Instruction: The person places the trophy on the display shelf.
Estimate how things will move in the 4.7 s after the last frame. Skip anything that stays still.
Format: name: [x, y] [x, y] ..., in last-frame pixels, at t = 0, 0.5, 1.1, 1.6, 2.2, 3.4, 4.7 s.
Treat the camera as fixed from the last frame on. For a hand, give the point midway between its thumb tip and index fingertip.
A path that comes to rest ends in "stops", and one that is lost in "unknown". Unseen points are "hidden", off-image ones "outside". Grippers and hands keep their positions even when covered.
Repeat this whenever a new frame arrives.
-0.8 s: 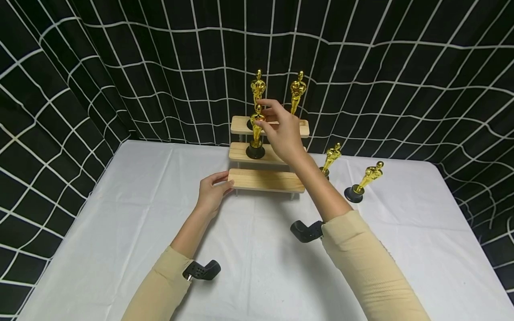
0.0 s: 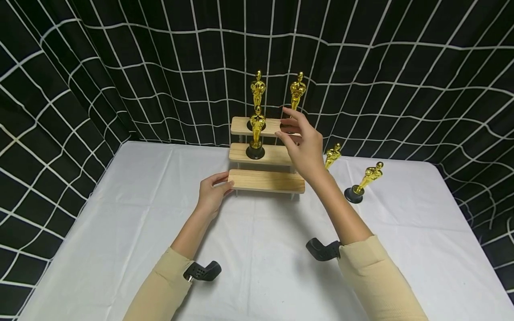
right hand: [289, 124] [312, 137] [339, 147] [358, 149] [375, 151] [375, 166] [371, 162]

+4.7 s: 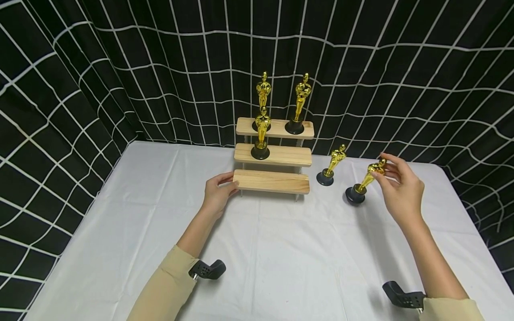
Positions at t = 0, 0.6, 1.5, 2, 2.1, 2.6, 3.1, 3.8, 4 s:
gold trophy with black base: [368, 179] [364, 175] [351, 163] [338, 153] [335, 150] [319, 139] [306, 135] [298, 136] [297, 137]
right hand: [377, 163] [374, 158] [361, 146] [349, 136] [346, 134] [330, 121] [318, 117] [308, 119] [306, 119]

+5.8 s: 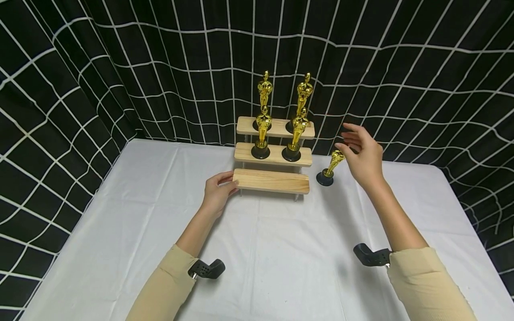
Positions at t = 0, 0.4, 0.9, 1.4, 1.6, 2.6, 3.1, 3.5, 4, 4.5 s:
gold trophy with black base: [333, 164] [333, 164] [333, 164] [333, 164] [333, 165] [333, 168] [329, 169] [320, 169] [301, 169] [285, 167]
right hand: [343, 137] [344, 143] [342, 149] [342, 151] [342, 151] [343, 153] [340, 154] [331, 154] [313, 152] [297, 151]

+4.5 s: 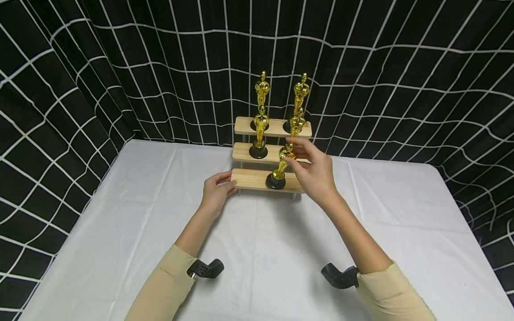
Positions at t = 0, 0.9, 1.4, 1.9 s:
gold trophy with black base: [282, 166] [263, 165] [260, 164] [257, 163]
right hand: [294, 151] [276, 149] [272, 148] [269, 147]

